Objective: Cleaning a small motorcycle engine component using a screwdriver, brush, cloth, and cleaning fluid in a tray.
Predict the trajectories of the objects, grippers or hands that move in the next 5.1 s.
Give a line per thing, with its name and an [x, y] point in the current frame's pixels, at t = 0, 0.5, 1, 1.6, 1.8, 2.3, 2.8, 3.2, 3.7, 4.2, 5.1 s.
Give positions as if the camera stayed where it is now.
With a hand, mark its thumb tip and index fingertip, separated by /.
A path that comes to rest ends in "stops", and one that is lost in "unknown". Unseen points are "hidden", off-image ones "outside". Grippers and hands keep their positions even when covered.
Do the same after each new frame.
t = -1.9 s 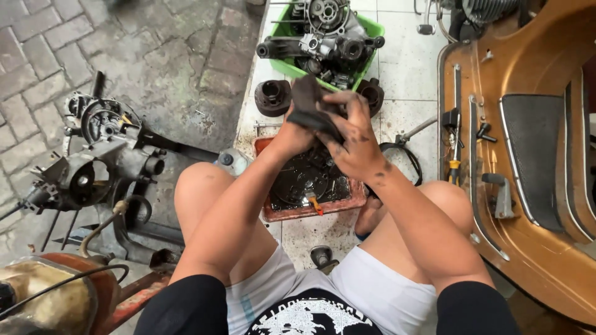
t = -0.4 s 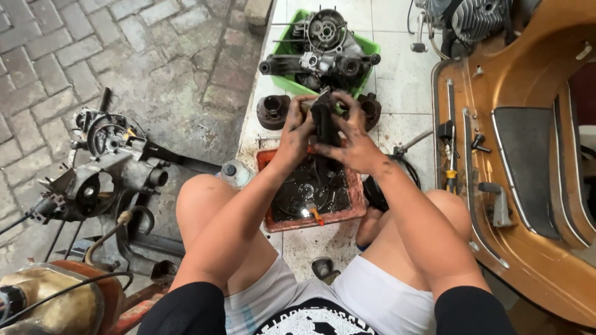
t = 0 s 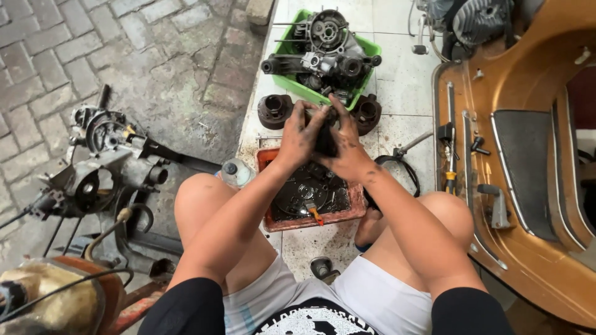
dark cleaning rag: [326, 135] [324, 129] [323, 127] [352, 113] [325, 114] [353, 122] [335, 109] [346, 136] [353, 128] [334, 145] [302, 176]
left hand: [333, 110]/[326, 109] [313, 106]/[316, 117] [316, 98]/[317, 106] [286, 82]/[306, 81] [315, 102]/[330, 99] [302, 93]/[314, 87] [313, 101]/[322, 104] [293, 92]/[304, 90] [312, 97]/[322, 98] [286, 87]/[306, 98] [328, 105]/[324, 111]
right hand: [300, 158]/[327, 93] [320, 148]/[314, 112] [316, 144]/[313, 118] [354, 117]/[365, 88] [318, 138]/[318, 98] [388, 103]/[376, 104] [322, 130]/[328, 102] [354, 110]/[353, 120] [363, 106]/[363, 107] [331, 131]/[329, 125] [314, 169]/[325, 166]

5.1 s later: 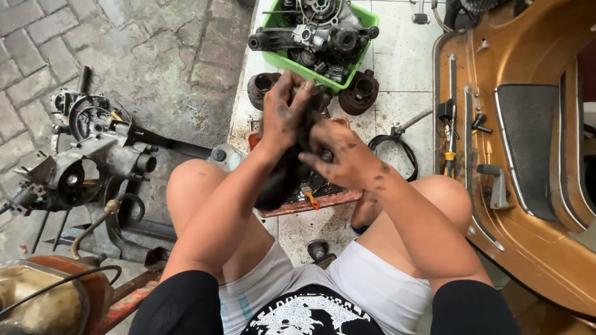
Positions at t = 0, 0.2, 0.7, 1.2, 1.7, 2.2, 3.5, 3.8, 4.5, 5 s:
dark cleaning rag: [291, 163] [302, 144] [299, 139] [297, 145] [292, 126] [293, 107] [333, 100] [318, 94] [292, 97] [354, 88]
metal reed valve block with square port: [305, 100] [300, 106] [294, 101] [289, 99] [288, 91] hidden [273, 94] [279, 95] [293, 96] [302, 97]
left hand: [316, 85]/[312, 91] [320, 95]/[315, 102] [313, 91]/[305, 96] [302, 86]/[295, 89] [280, 70]/[281, 84] [284, 82]/[300, 71] [247, 70]/[260, 68] [285, 88]/[291, 77] [274, 89]/[281, 86] [299, 77]/[300, 78]
right hand: [302, 155]/[314, 151] [292, 162]/[306, 163] [289, 162]/[289, 153] [282, 135]/[288, 135] [297, 132]/[295, 121] [273, 158]/[273, 106] [355, 76]/[355, 66] [276, 147]/[273, 88] [295, 127]/[278, 113] [398, 73]/[379, 65]

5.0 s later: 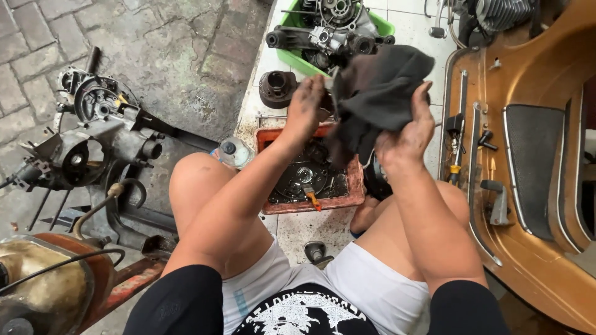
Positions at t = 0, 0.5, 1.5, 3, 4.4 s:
dark cleaning rag: [377, 93] [342, 108] [374, 89] [357, 105] [317, 108]
metal reed valve block with square port: [321, 98] [333, 94] [308, 85] [326, 93] hidden
left hand: [321, 77]/[320, 78] [338, 99]/[332, 82] [305, 70]/[313, 79] [322, 78]/[337, 88] [319, 107]/[316, 114]
right hand: [423, 82]/[403, 73] [331, 105]/[357, 71] [388, 70]/[396, 63] [346, 87]/[372, 90] [324, 135]/[318, 114]

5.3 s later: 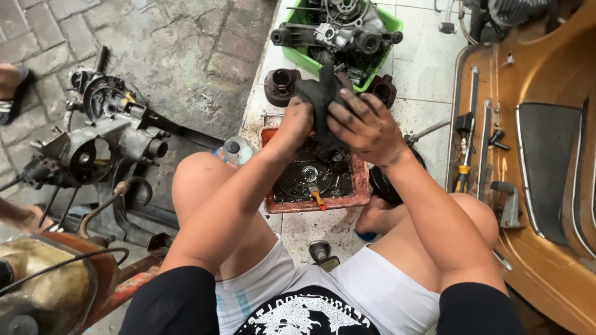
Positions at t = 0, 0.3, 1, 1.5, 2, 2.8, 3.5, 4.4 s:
dark cleaning rag: [323, 102] [333, 112] [378, 89] [370, 99] [365, 118] [348, 157] [346, 143] [350, 133]
metal reed valve block with square port: hidden hidden [329, 90] [342, 99] [341, 97] [355, 94] [355, 90] [356, 96]
left hand: [326, 109]/[323, 116] [325, 104]/[326, 113] [337, 99]/[333, 83] [341, 108]/[334, 98] [336, 109]/[332, 102] [350, 97]/[348, 77] [344, 98]/[343, 79] [335, 98]/[341, 86]
right hand: [337, 127]/[327, 117] [349, 130]/[345, 124] [397, 83]/[386, 75] [339, 115]/[349, 106] [341, 113]/[361, 106] [347, 112]/[348, 98] [354, 111]/[357, 90] [356, 113]/[358, 94]

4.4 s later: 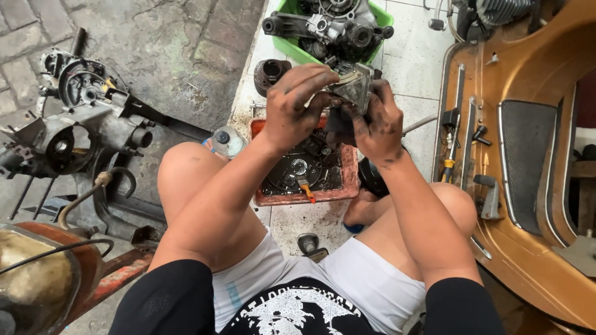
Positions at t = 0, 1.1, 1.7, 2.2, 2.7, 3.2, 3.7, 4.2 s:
dark cleaning rag: [343, 126] [355, 94] [346, 113] [318, 89] [402, 105] [335, 111] [354, 98] [343, 129]
metal reed valve block with square port: [350, 87] [318, 83] [324, 89] [321, 85] [319, 82] [326, 96] [332, 108] [322, 125]
left hand: [329, 89]/[335, 77] [317, 67]/[320, 77] [343, 85]/[328, 76] [327, 86]/[314, 87] [335, 82]/[316, 70] [325, 129]/[323, 112] [349, 128]/[329, 85] [318, 100]/[321, 110]
right hand: [350, 105]/[351, 87] [340, 123]/[372, 71] [339, 117]/[360, 87] [322, 123]/[319, 92] [427, 83]/[437, 75] [338, 127]/[336, 94] [342, 107]/[356, 83] [323, 118]/[338, 102]

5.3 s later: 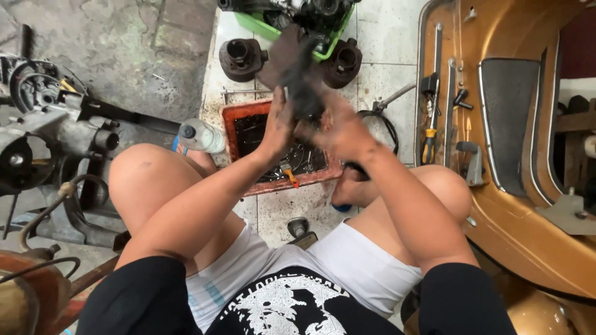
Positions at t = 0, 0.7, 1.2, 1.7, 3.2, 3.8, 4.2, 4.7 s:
dark cleaning rag: [296, 79] [290, 97] [285, 102] [321, 83] [319, 71] [316, 73] [304, 75] [307, 67]
metal reed valve block with square port: hidden hidden hidden [287, 93] [310, 42] [318, 36] hidden hidden
small silver cylindrical engine part: [282, 19] [282, 19] [282, 19] [282, 19] [282, 19] [283, 30] [282, 34] [270, 22]
left hand: [299, 91]/[288, 86] [282, 91]/[286, 101] [269, 85]/[280, 91] [287, 76]/[278, 74] [313, 46]/[309, 50] [291, 48]/[273, 28] [279, 43]/[274, 33] [274, 37]/[262, 21]
right hand: [301, 130]/[318, 80] [299, 118]/[293, 93] [299, 125]/[283, 97] [328, 68]/[333, 52] [318, 62]/[321, 53] [314, 58]/[320, 44] [289, 47]/[293, 35] [296, 39]/[295, 24]

